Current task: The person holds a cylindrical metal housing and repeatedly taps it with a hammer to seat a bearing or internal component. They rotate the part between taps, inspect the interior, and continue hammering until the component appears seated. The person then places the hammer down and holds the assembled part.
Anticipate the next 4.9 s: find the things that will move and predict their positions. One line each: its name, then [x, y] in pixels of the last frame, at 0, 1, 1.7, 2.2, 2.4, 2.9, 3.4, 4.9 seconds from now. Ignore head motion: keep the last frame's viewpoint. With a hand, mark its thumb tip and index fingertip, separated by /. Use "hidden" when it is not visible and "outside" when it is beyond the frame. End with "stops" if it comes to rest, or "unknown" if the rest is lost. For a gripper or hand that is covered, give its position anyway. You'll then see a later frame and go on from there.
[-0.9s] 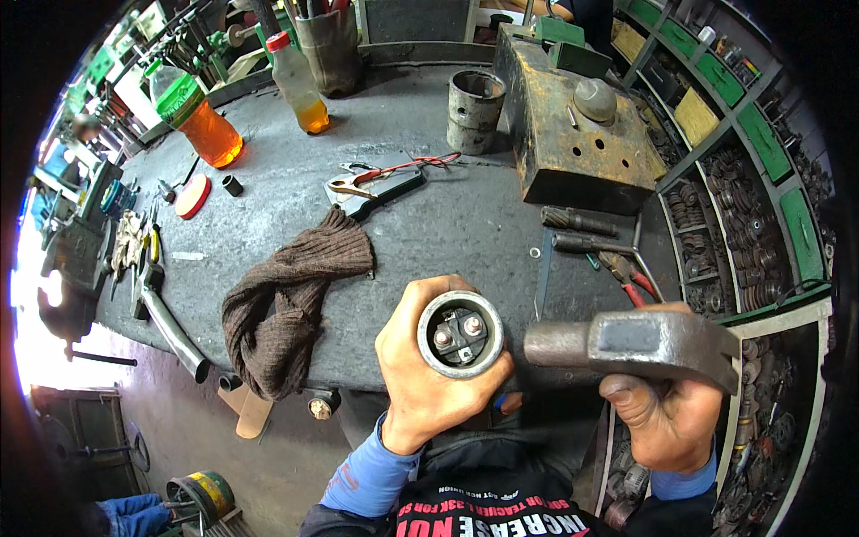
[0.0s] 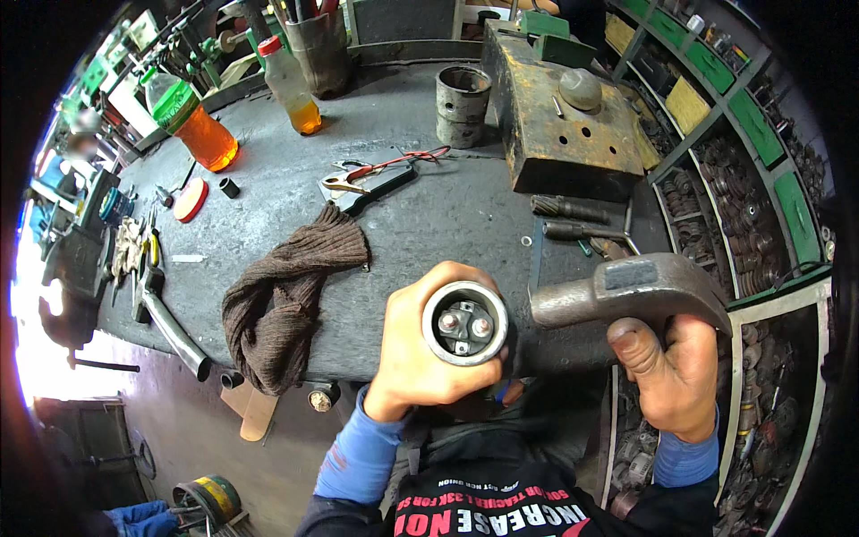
claw hammer with blue handle: [634, 291] [746, 252] [656, 328] [644, 295] [616, 319] [644, 291] [654, 324] [497, 316]
short silver metal sleeve: [464, 324] [475, 330] [472, 316] [470, 316] [478, 319] [474, 315] [399, 313] [345, 289]
cylindrical solenoid with copper terminals: [464, 326] [473, 332] [476, 318] [470, 317] [477, 320] [474, 318] [487, 328] [174, 429]
left hand: [493, 359]/[486, 299] [503, 352]/[489, 298] [507, 353]/[496, 288] [505, 343]/[486, 283] [504, 346]/[488, 285] [507, 339]/[490, 283] [462, 336]/[416, 264] [247, 503]/[148, 344]
right hand: [598, 335]/[603, 281] [763, 336]/[723, 269] [623, 357]/[622, 324] [584, 354]/[596, 295] [557, 366]/[571, 319] [590, 328]/[598, 288] [618, 351]/[618, 317] [510, 339]/[523, 260]

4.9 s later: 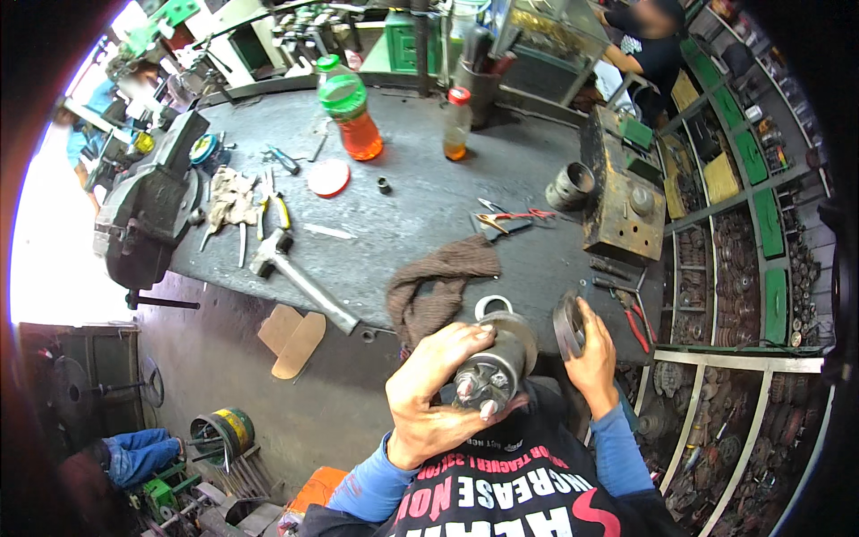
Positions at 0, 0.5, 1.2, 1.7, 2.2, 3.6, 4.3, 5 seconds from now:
claw hammer with blue handle: [569, 326] [550, 292] [554, 295] [557, 297] [557, 297] [557, 297] [557, 297] hidden
cylindrical solenoid with copper terminals: [491, 372] [322, 392] [273, 337] [168, 338] [230, 323] [222, 260] stops
worn gray metal cylinder with holes: [569, 187] [569, 187] [569, 187] [569, 187] [569, 187] [258, 259] [271, 240] [252, 222]
left hand: [511, 399]/[482, 336] [345, 416]/[309, 356] [304, 355]/[266, 310] [180, 337]/[166, 316] [214, 304]/[226, 302] [210, 307]/[204, 300] [133, 327]/[135, 294] [184, 343]/[187, 324]
right hand: [565, 336]/[583, 298] [554, 301]/[551, 270] [483, 295]/[484, 248] [187, 356]/[165, 313] [511, 247]/[536, 242] [235, 278]/[253, 240] [254, 261]/[268, 221] [232, 243]/[244, 205]

